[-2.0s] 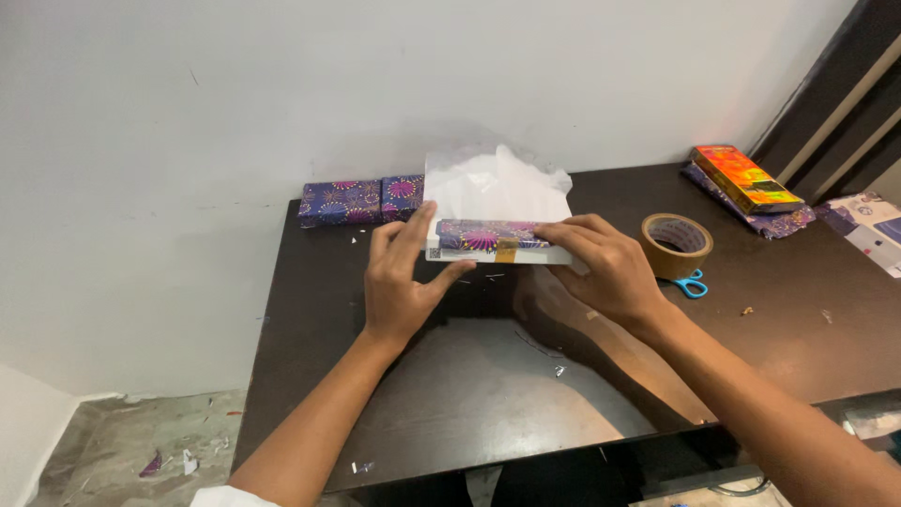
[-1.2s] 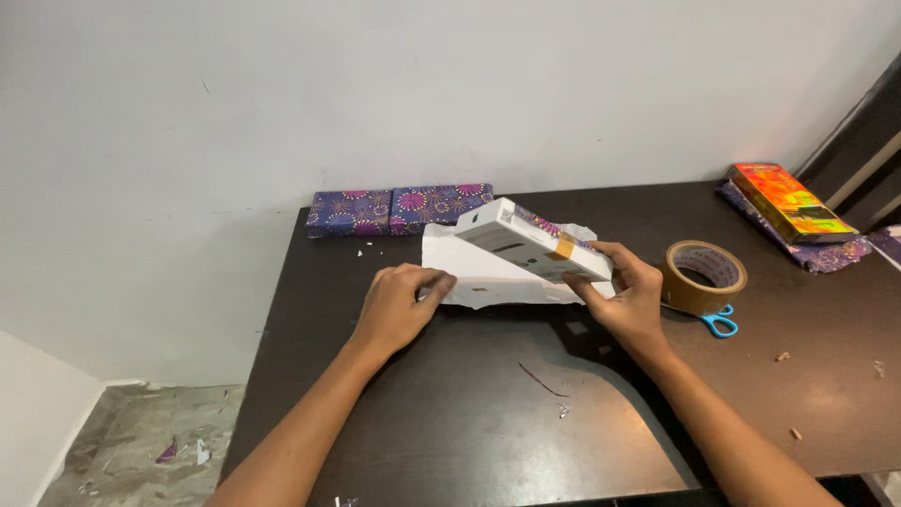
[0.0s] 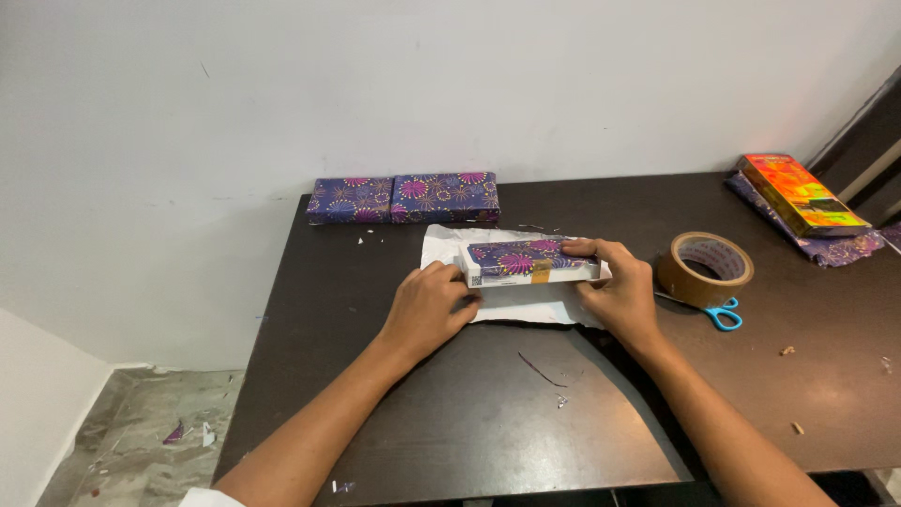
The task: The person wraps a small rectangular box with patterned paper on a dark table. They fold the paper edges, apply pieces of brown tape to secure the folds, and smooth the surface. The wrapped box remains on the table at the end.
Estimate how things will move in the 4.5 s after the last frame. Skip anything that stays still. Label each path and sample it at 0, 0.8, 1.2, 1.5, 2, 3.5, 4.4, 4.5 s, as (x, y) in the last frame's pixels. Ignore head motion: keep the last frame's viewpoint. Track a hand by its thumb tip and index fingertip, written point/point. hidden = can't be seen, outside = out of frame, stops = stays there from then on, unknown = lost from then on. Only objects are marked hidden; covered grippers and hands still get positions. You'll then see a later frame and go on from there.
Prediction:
small white box partly covered in purple patterned paper: (532, 262) (529, 260) (532, 261) (531, 262) (528, 260) (503, 271) (512, 254) (508, 262)
left hand: (477, 305)/(470, 297) (324, 220)/(313, 209) (263, 222)/(274, 223) (248, 261)/(234, 238) (361, 227)/(363, 215) (449, 285)/(461, 265) (450, 271)/(422, 222) (457, 274)/(439, 237)
right hand: (577, 275)/(566, 246) (574, 277)/(563, 246) (575, 278)/(565, 246) (572, 281)/(567, 247) (567, 281)/(565, 245) (548, 290)/(563, 263) (575, 274)/(587, 274) (570, 277)/(584, 280)

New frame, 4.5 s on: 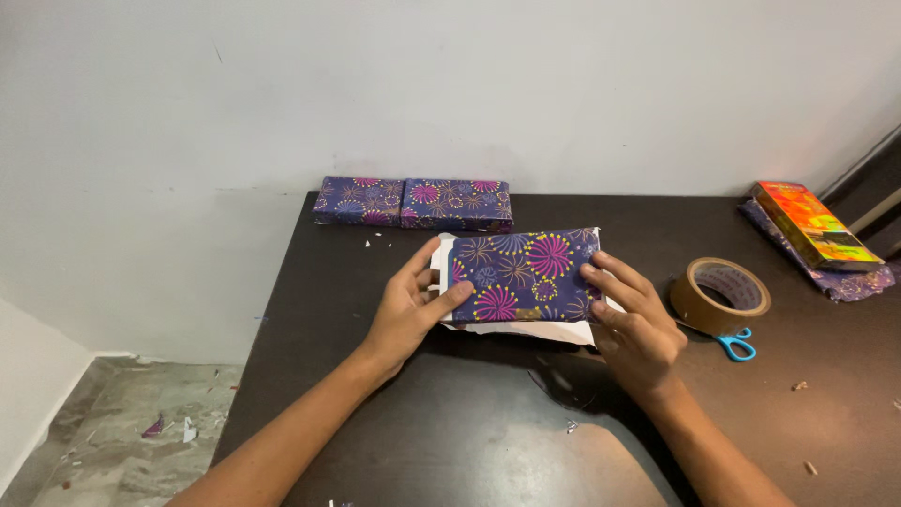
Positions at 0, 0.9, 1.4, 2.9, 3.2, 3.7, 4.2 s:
small white box partly covered in purple patterned paper: (520, 276) (516, 300) (511, 299) (507, 302) (498, 296) (548, 248) (535, 269)
left hand: (465, 284)/(447, 244) (489, 292)/(461, 259) (446, 268)/(458, 259) (469, 275)/(457, 258) (464, 268)/(451, 253) (435, 252)/(431, 227) (440, 294)/(424, 267)
right hand: (584, 296)/(600, 301) (550, 300)/(578, 257) (594, 275)/(580, 237) (590, 280)/(554, 251) (530, 357)/(568, 236) (564, 307)/(612, 220) (555, 319)/(579, 240)

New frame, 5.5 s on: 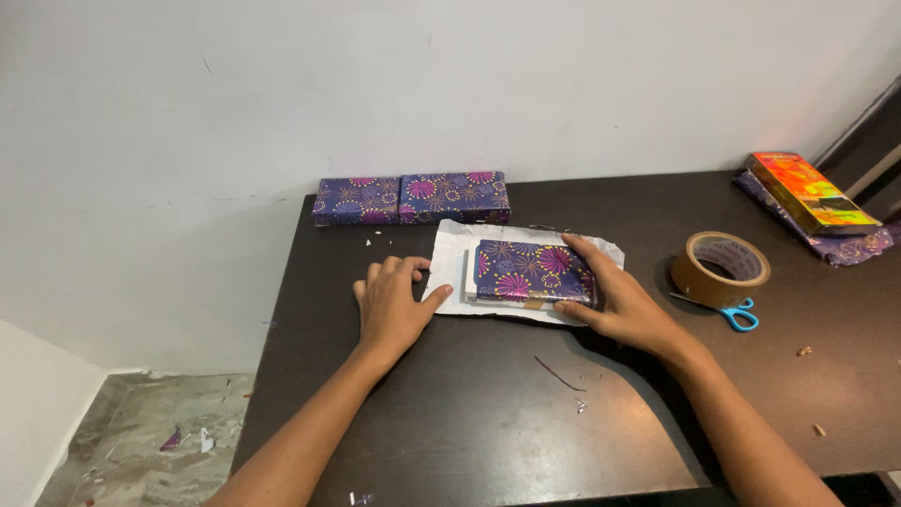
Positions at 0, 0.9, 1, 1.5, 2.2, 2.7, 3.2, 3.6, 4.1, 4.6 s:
wrapping paper sheet with white underside: (521, 276) (533, 284) (536, 286) (547, 289) (549, 287) (542, 280) (543, 278) (554, 282) (543, 276) (536, 273)
left hand: (448, 291)/(428, 270) (450, 281)/(427, 262) (451, 275)/(425, 254) (461, 257)/(455, 250) (480, 255)/(458, 261) (468, 242)/(470, 227) (473, 251)/(471, 227) (491, 291)/(493, 262) (496, 323)/(509, 286) (487, 298)/(509, 283)
right hand: (559, 310)/(567, 239) (573, 286)/(577, 270) (574, 287)/(579, 270) (576, 288)/(583, 270) (572, 287)/(581, 271) (573, 286)/(580, 271) (574, 285)/(581, 269) (576, 286)/(585, 265) (566, 318)/(566, 290) (571, 311)/(580, 302)

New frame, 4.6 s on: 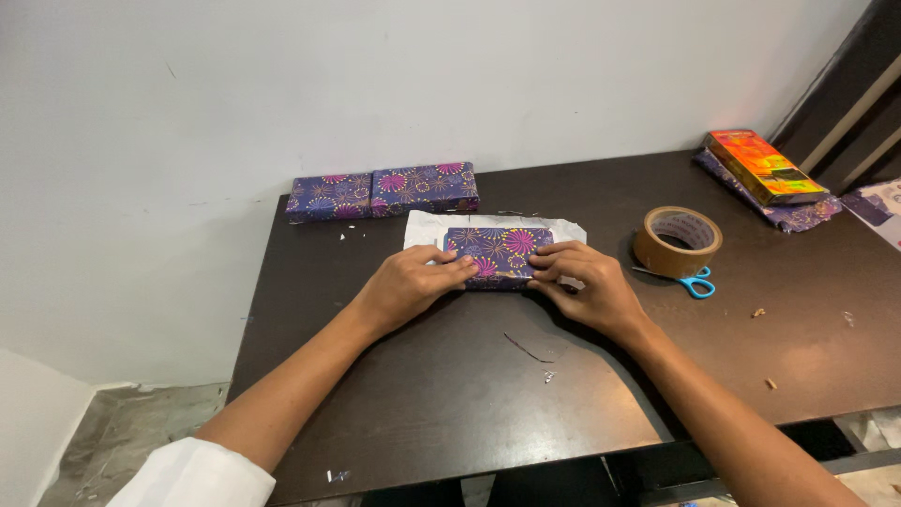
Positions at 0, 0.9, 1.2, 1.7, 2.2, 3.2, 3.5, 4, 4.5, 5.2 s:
brown tape roll: (677, 241) (670, 233) (659, 227) (540, 219) (456, 242) (456, 241) (457, 246) (456, 246) (456, 243) (477, 288)
left hand: (455, 281)/(474, 265) (464, 282)/(467, 267) (467, 286)/(467, 266) (476, 273)/(471, 248) (476, 271)/(470, 252) (480, 280)/(463, 271) (481, 283)/(466, 272) (483, 282)/(465, 279) (477, 278)/(462, 251) (495, 288)/(455, 267)
right hand: (533, 287)/(541, 278) (626, 240)/(642, 220) (626, 234)/(634, 213) (557, 252)/(584, 215) (490, 272)/(493, 230) (495, 258)/(496, 247) (493, 260)/(498, 251) (491, 273)/(492, 262) (486, 287)/(490, 276) (500, 279)/(510, 267)

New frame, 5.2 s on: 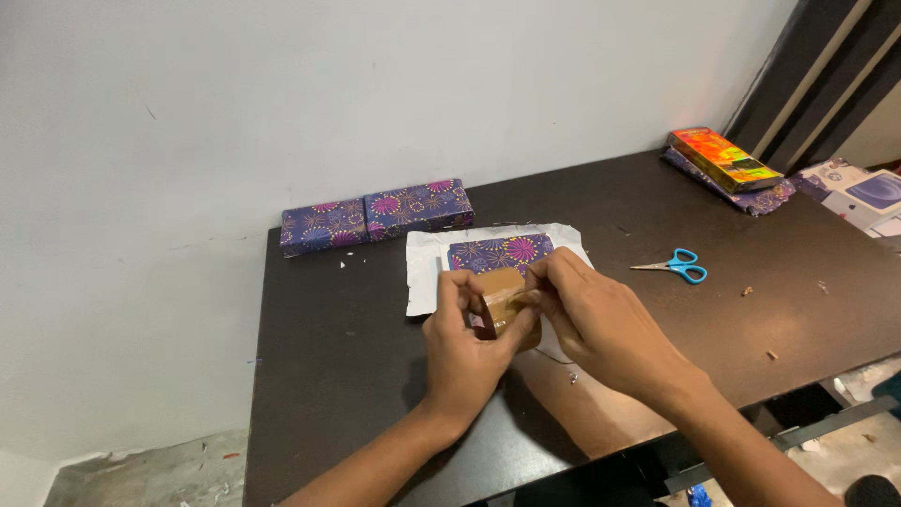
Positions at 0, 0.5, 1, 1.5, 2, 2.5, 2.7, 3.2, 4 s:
brown tape roll: (505, 307) (528, 340) (528, 324) (528, 330) (532, 325) (537, 324) (536, 319) (533, 323) (534, 313)
left hand: (534, 306)/(490, 288) (520, 312)/(520, 294) (513, 297)/(513, 286) (512, 298)/(513, 285) (515, 302)/(517, 287) (517, 304)/(519, 290) (517, 302)/(522, 291) (488, 270)/(492, 272) (495, 289)/(495, 294)
right hand: (537, 297)/(545, 284) (540, 306)/(534, 282) (533, 334)/(526, 320) (540, 329)/(531, 318) (542, 325)/(532, 312) (544, 323)/(535, 308) (541, 319)/(534, 304) (530, 353)/(527, 319) (543, 342)/(537, 325)

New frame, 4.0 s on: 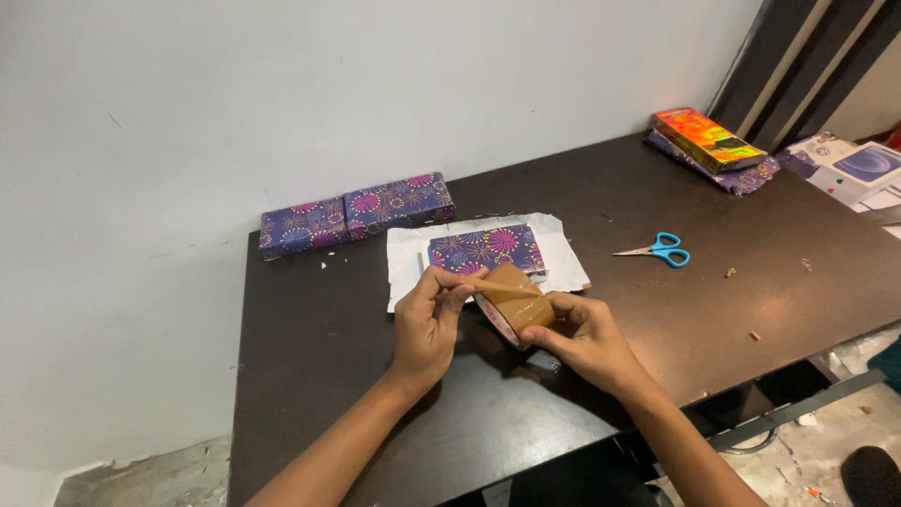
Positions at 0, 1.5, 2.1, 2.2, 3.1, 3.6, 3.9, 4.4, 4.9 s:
brown tape roll: (514, 307) (521, 315) (549, 338) (551, 346) (556, 362) (546, 363) (547, 362) (547, 369) (548, 377)
blue-handled scissors: (655, 249) (655, 249) (651, 255) (653, 252) (657, 262) (655, 293) (641, 319) (598, 309) (602, 310)
left hand: (471, 285)/(472, 290) (488, 280)/(483, 264) (549, 296)/(541, 283) (555, 296)/(547, 285) (559, 286)/(548, 277) (553, 290)/(539, 281) (550, 294)/(537, 284) (553, 301)/(536, 289) (553, 301)/(541, 292)
right hand: (526, 335)/(520, 318) (515, 348)/(526, 311) (682, 261)/(659, 238) (681, 264)/(656, 240) (671, 270)/(655, 257) (669, 316)/(646, 275) (663, 347)/(630, 292) (624, 319)/(590, 293) (622, 313)/(591, 296)

